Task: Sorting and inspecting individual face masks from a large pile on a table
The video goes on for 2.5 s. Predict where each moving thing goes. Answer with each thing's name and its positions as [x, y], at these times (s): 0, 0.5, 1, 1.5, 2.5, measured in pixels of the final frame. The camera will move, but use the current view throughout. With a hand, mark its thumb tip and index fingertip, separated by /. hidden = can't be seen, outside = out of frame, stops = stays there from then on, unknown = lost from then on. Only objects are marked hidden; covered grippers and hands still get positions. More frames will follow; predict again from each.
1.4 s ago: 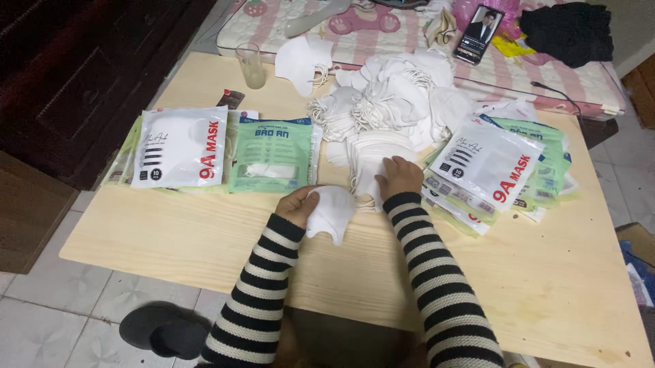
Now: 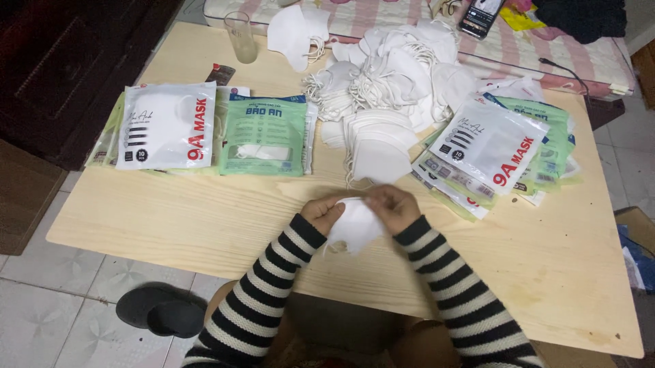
small stack of white face masks: [348, 225] [342, 212] [333, 205] [341, 213] [344, 211]
white folded face mask: [381, 162] [381, 162] [383, 164] [357, 206] hidden
left hand: [345, 199]/[352, 196] [329, 190]/[339, 187] [320, 185]/[328, 182] [326, 186]/[333, 183] [328, 187]/[333, 184]
right hand: [364, 198]/[365, 192] [387, 171]/[401, 152] [411, 157]/[415, 153] [375, 195]/[376, 188] [392, 165]/[402, 157]

